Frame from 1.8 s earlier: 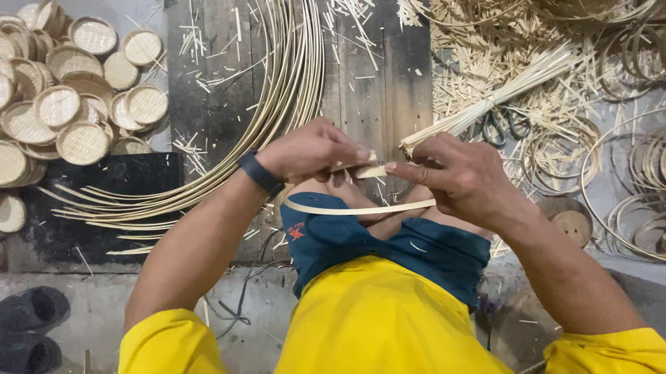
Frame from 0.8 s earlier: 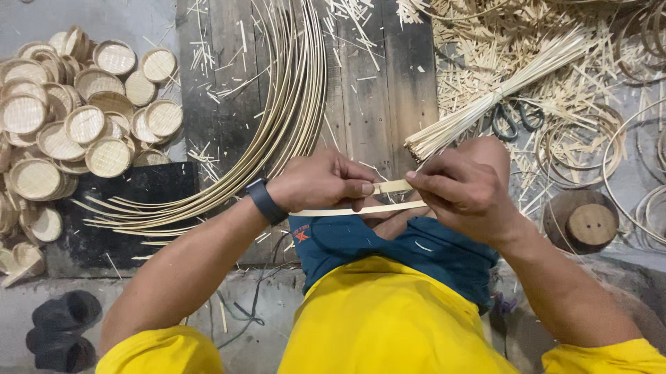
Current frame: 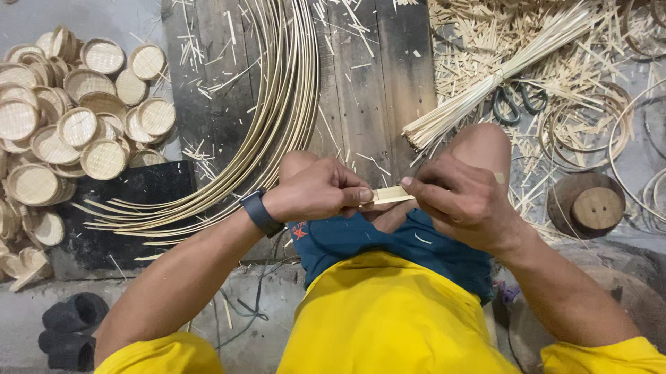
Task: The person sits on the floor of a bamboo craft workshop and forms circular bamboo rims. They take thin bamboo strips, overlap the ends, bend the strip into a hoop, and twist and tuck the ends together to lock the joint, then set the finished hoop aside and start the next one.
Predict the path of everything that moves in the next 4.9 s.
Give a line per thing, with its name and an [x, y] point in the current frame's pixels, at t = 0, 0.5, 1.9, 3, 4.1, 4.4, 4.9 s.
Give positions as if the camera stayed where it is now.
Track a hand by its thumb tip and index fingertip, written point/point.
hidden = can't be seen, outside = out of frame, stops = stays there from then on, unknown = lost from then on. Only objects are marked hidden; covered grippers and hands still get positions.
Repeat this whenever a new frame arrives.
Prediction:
flat bamboo rim strip: [387, 197] [386, 171] [367, 181] [316, 210] [317, 182] [333, 155] [381, 169]
thin bamboo binding strip: hidden hidden [350, 188] [271, 180] [250, 197] [223, 200] [318, 137]
left hand: [371, 197]/[371, 207] [329, 171]/[337, 182] [323, 198]/[336, 201] [300, 208]/[295, 225] [282, 215]/[294, 207] [300, 203]/[311, 191] [323, 208]/[336, 204]
right hand: [412, 193]/[408, 183] [478, 91]/[474, 91] [343, 211]/[347, 215] [278, 195]/[297, 188] [278, 208]/[259, 179] [267, 219]/[263, 207] [299, 166]/[302, 175]

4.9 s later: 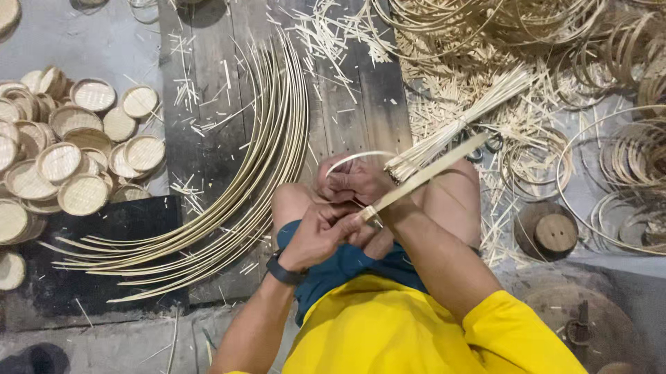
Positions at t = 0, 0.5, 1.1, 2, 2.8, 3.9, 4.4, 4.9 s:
flat bamboo rim strip: [411, 183] [355, 142] [425, 173] [339, 165] [347, 253] [266, 225] [266, 222] [260, 190]
thin bamboo binding strip: [354, 157] [318, 193] [365, 194] [316, 190] [290, 211] [328, 167] [342, 188] [354, 206]
left hand: [359, 219]/[369, 216] [347, 197]/[358, 189] [369, 213]/[377, 204] [295, 197]/[289, 184] [312, 197]/[314, 195] [344, 175]/[350, 172] [343, 169]/[343, 175] [347, 185]/[354, 189]
right hand: [337, 181]/[337, 191] [344, 197]/[338, 188] [344, 162]/[339, 176] [298, 200]/[286, 191] [318, 184]/[319, 182] [348, 182]/[352, 180] [342, 188]/[350, 189] [351, 177]/[345, 181]

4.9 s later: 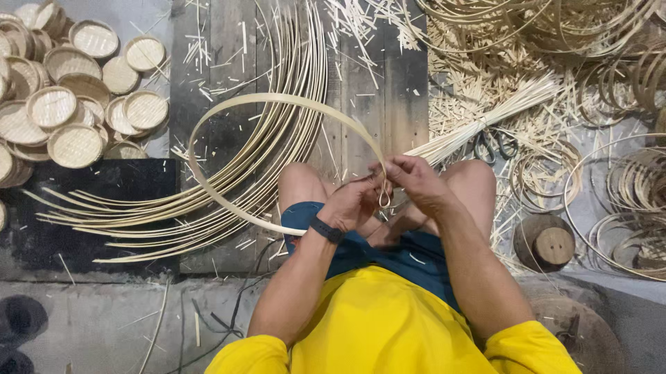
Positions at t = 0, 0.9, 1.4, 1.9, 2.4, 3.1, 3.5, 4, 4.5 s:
flat bamboo rim strip: [286, 164] [370, 94] [436, 206] [425, 214] [418, 195] [426, 205] [416, 211] [404, 205] [375, 154]
thin bamboo binding strip: [384, 195] [419, 125] [405, 142] [392, 158] [381, 171] [386, 176] stops
left hand: [380, 172]/[386, 177] [366, 157]/[364, 153] [363, 175]/[361, 181] [353, 181]/[352, 186] [347, 161]/[350, 156] [347, 141]/[367, 155] [331, 137]/[343, 176] [326, 159]/[329, 179] [280, 151]/[287, 167]
right hand: [388, 163]/[379, 168] [422, 124]/[416, 129] [372, 128]/[375, 136] [351, 157]/[357, 157] [368, 178]/[377, 174] [370, 171]/[387, 140] [349, 170]/[367, 160] [376, 138]/[406, 134] [482, 109]/[457, 124]

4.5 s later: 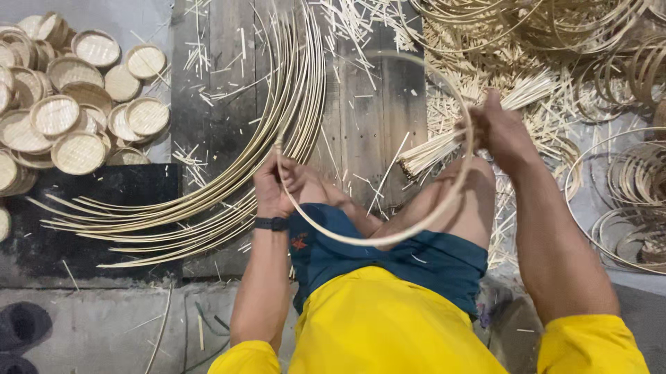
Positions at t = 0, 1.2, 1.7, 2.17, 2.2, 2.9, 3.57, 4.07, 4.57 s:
flat bamboo rim strip: [375, 148] [401, 145] [402, 152] [437, 144] [463, 132] hidden hidden hidden hidden
flat bamboo rim strip: hidden hidden hidden hidden hidden hidden [251, 150] [309, 180] [370, 201]
left hand: [279, 147]/[286, 163] [298, 123]/[308, 142] [293, 120]/[296, 141] [316, 138]/[327, 141] [316, 140]/[325, 141] [287, 185]/[271, 167] [248, 162]/[244, 160] [293, 192]/[293, 182] [337, 211]/[333, 199]
right hand: [482, 98]/[458, 115] [515, 124]/[484, 143] [521, 127]/[511, 159] [541, 157]/[526, 159] [560, 154]/[542, 157] [466, 200]/[469, 200] [451, 186]/[456, 189] [520, 154]/[490, 150] [641, 173]/[615, 153]

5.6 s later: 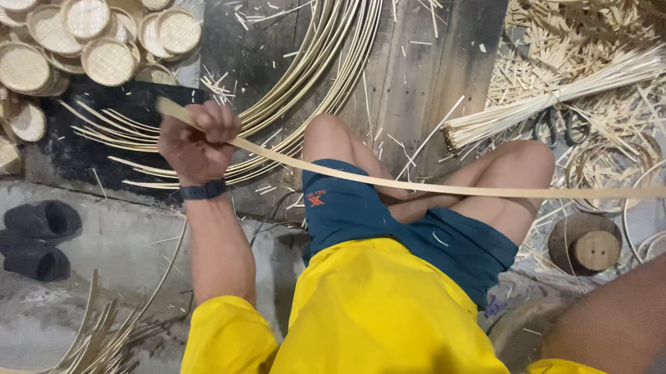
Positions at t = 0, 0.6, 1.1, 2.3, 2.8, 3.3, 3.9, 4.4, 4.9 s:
flat bamboo rim strip: [458, 190] [404, 188] [392, 195] [429, 198] [451, 193] [457, 197] [462, 200] [434, 210] [444, 168]
left hand: [159, 114]/[199, 126] [385, 136]/[366, 145] [418, 157]/[412, 167] [432, 183]/[447, 182] [436, 192]/[437, 193] [437, 193]/[438, 197] [431, 195]/[437, 199] [424, 185]/[437, 190] [364, 166]/[380, 171]

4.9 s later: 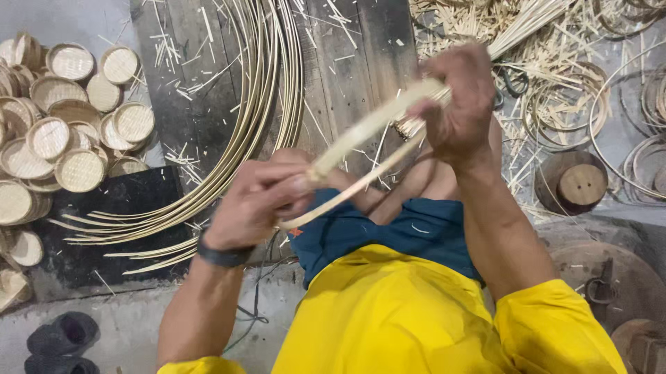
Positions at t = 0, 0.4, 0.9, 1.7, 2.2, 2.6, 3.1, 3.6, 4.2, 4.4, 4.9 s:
flat bamboo rim strip: [364, 156] [264, 118] [310, 142] [391, 182] [393, 182] [397, 187] [371, 191] [375, 177] [369, 172] [344, 154] [344, 130]
thin bamboo binding strip: [386, 131] [384, 134] [492, 98] [370, 208] [371, 208] [356, 177] [305, 129] [365, 190] [316, 130] [313, 117] [345, 162]
left hand: [285, 180]/[305, 179] [150, 185]/[176, 184] [229, 184]/[252, 186] [351, 199]/[362, 200] [357, 198]/[365, 198] [362, 204]/[367, 209] [356, 194]/[361, 200] [348, 178]/[354, 186] [341, 184]/[352, 179] [351, 178]/[359, 179] [353, 170]/[355, 170]
right hand: [427, 98]/[438, 88] [370, 175]/[367, 168] [480, 132]/[480, 119] [374, 219]/[381, 230] [379, 220]/[384, 229] [354, 149]/[357, 149] [351, 184]/[355, 171] [393, 207]/[392, 220] [358, 201]/[342, 184] [346, 178]/[348, 160] [352, 142]/[343, 144]

